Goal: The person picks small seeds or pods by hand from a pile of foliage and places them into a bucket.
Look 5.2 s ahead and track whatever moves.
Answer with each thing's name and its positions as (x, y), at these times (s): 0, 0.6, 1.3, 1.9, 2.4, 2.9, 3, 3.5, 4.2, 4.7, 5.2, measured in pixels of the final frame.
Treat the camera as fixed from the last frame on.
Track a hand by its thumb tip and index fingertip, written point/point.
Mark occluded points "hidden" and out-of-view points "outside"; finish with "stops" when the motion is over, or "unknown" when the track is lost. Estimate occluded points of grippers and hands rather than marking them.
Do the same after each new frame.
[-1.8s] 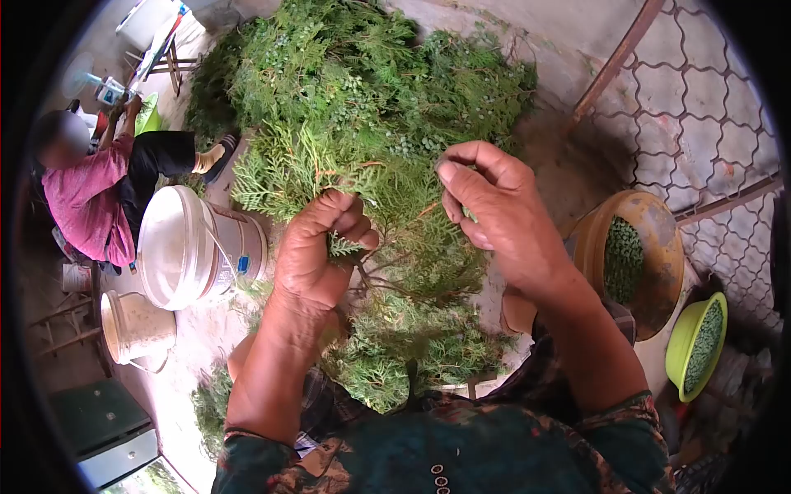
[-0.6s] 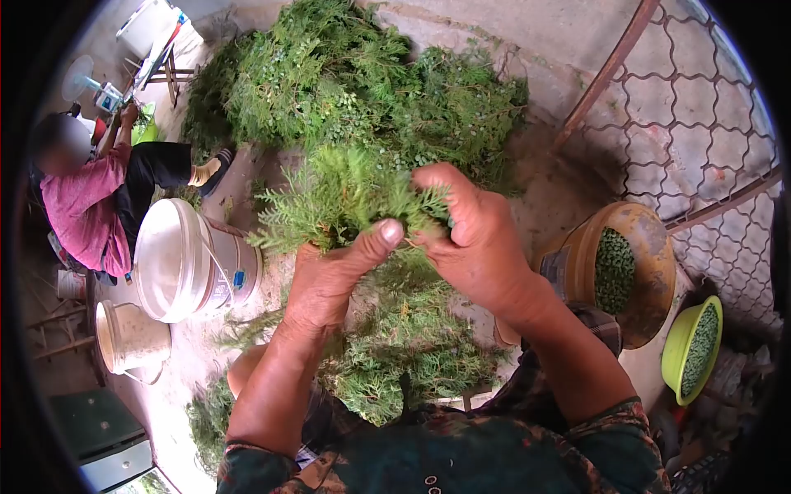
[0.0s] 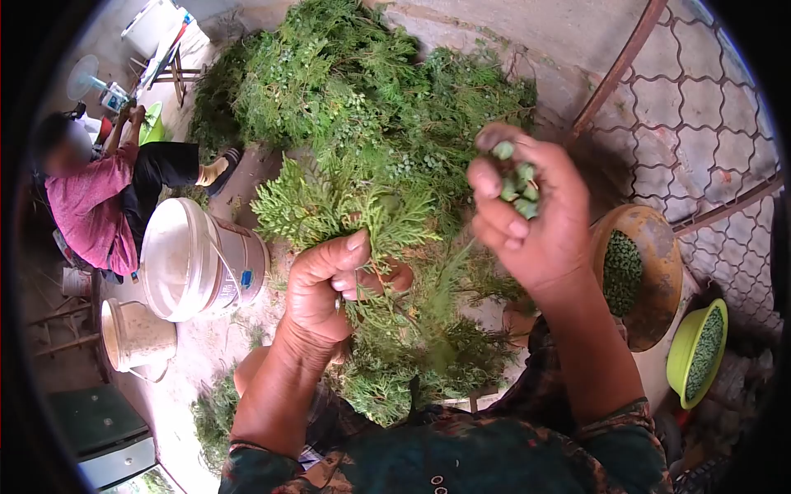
leafy cypress branch: (371, 241) (373, 232) (389, 235) (390, 245) (395, 242) (383, 245) (382, 244) (367, 270) (376, 286) (392, 249) (414, 257)
handful of green seed pods: (519, 183) (458, 235) (470, 267) (475, 219) (482, 213) (482, 214) (474, 219) hidden hidden hidden hidden
left hand: (353, 237)/(331, 273) (376, 195)/(384, 220) (372, 220)/(406, 236) (380, 232)/(387, 233) (394, 220)/(398, 231) (384, 218)/(393, 220) (381, 215)/(391, 215) (319, 187)/(321, 208) (299, 167)/(292, 204) (372, 219)/(341, 169) (413, 241)/(412, 182)
right hand: (526, 131)/(510, 148) (455, 173)/(433, 199) (433, 205)/(408, 194) (434, 223)/(419, 192) (449, 222)/(450, 187) (446, 215)/(433, 179) (443, 220)/(432, 184) (662, 242)/(671, 237) (422, 331)/(415, 257) (421, 228)/(441, 228) (439, 195)/(429, 212)

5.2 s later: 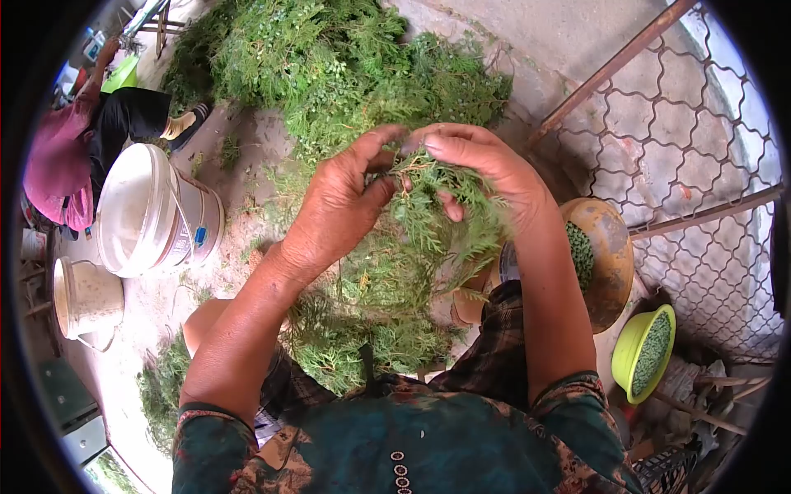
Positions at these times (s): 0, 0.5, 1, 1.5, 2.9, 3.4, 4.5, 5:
leafy cypress branch: (395, 198) (370, 200) (380, 194) (392, 187) (392, 182) (393, 167) (383, 174) (398, 178)
handful of green seed pods: hidden hidden hidden hidden (458, 142) hidden (435, 164) hidden
left hand: (394, 185)/(403, 129) (388, 158)/(393, 166) (405, 180)/(407, 184) (399, 159)/(403, 183) (389, 135)/(381, 154) (437, 193)/(439, 172) (397, 176)/(402, 182) (401, 145)/(406, 158)
right hand: (434, 137)/(416, 156) (441, 114)/(444, 110) (393, 162)/(398, 140) (437, 123)/(433, 129) (492, 103)/(450, 119) (459, 119)/(417, 140) (404, 154)/(406, 127) (418, 152)/(426, 141)

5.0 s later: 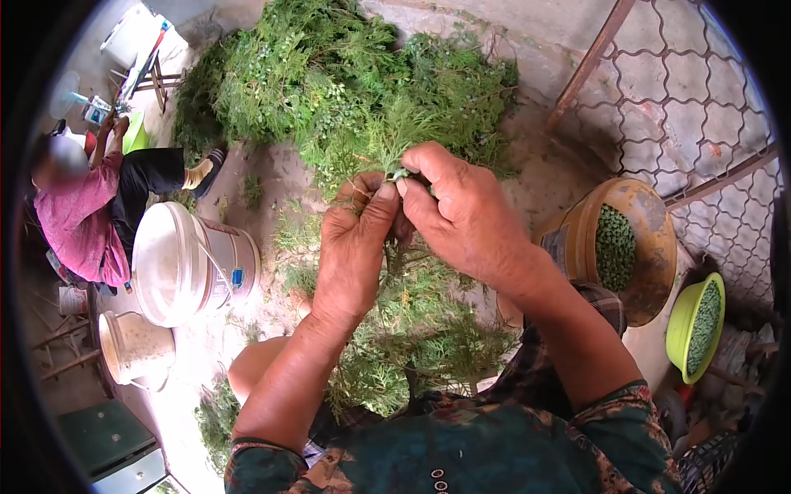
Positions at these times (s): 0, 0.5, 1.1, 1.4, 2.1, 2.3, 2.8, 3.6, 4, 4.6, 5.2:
leafy cypress branch: (393, 216) (379, 227) (371, 226) (378, 218) (367, 212) (367, 218) (369, 221) (388, 224) (360, 238) (353, 223) (356, 241)
handful of green seed pods: hidden hidden hidden hidden hidden hidden (427, 185) (472, 160) (496, 148) hidden hidden
left hand: (388, 180)/(400, 192) (366, 177)/(372, 194) (367, 181)/(381, 206) (363, 179)/(374, 196) (361, 174)/(360, 189) (351, 175)/(351, 188) (356, 176)/(360, 197) (375, 179)/(388, 198) (276, 163)/(298, 166) (258, 175)/(280, 170) (252, 171)/(276, 158)
right hand: (408, 184)/(416, 170) (428, 138)/(408, 149) (391, 192)/(390, 175) (398, 176)/(397, 165) (388, 188)/(387, 164) (395, 177)/(386, 173) (376, 188)/(379, 176) (412, 149)/(407, 152) (487, 107)/(481, 131) (404, 165)/(402, 162) (353, 197)/(354, 211)

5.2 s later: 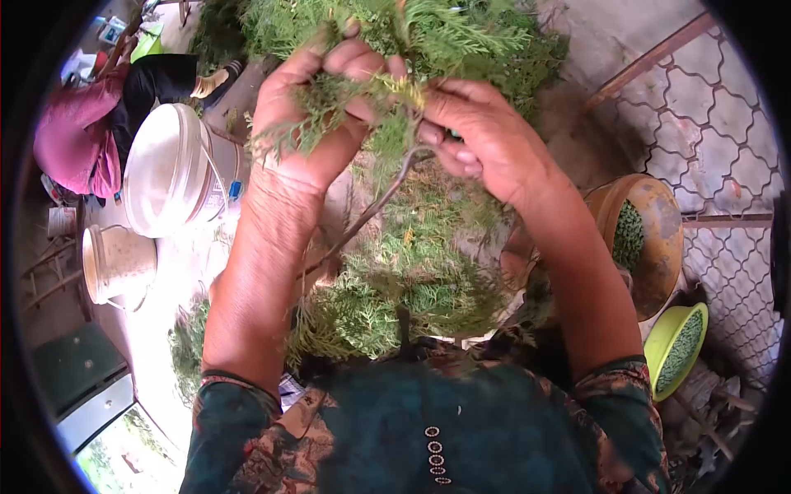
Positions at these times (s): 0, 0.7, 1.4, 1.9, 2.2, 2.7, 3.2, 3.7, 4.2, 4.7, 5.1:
leafy cypress branch: (410, 142) (415, 76) (443, 137) (424, 137) (416, 135) (432, 106) (425, 125) (406, 132) (397, 147) (397, 166) (413, 163)
handful of green seed pods: hidden hidden hidden hidden hidden hidden (523, 117) (531, 127) (552, 105) (561, 101) hidden
left hand: (309, 37)/(342, 31) (493, 199)/(538, 169) (440, 94)/(438, 84) (397, 76)/(414, 68) (382, 69)/(395, 63) (410, 87)/(421, 74) (449, 86)/(448, 66) (453, 112)/(436, 87) (405, 85)/(396, 104) (401, 85)/(402, 87) (430, 98)/(423, 92)
right hand: (419, 95)/(413, 112) (428, 96)/(439, 94) (406, 195)/(409, 193) (543, 89)/(538, 96) (492, 128)/(489, 100) (487, 81)/(468, 72) (516, 60)/(475, 54) (491, 92)/(494, 68) (551, 66)/(537, 63) (569, 65)/(544, 63) (700, 203)/(697, 204)

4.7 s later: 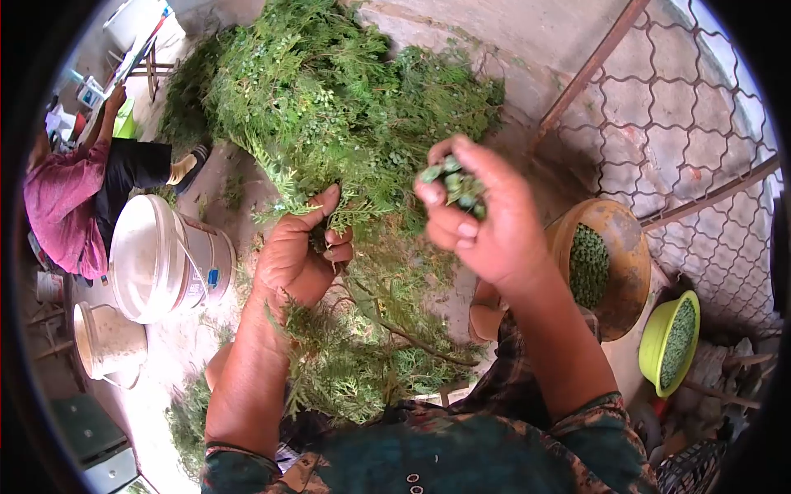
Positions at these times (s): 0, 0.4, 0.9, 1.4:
leafy cypress branch: (336, 266) (344, 265) (358, 270) (362, 265)
left hand: (328, 194)/(331, 192) (348, 208)/(346, 199) (365, 240)/(364, 214) (344, 214)/(347, 205)
right hand: (463, 145)/(437, 154) (648, 212)/(647, 213) (404, 233)/(409, 234) (389, 218)/(391, 210)

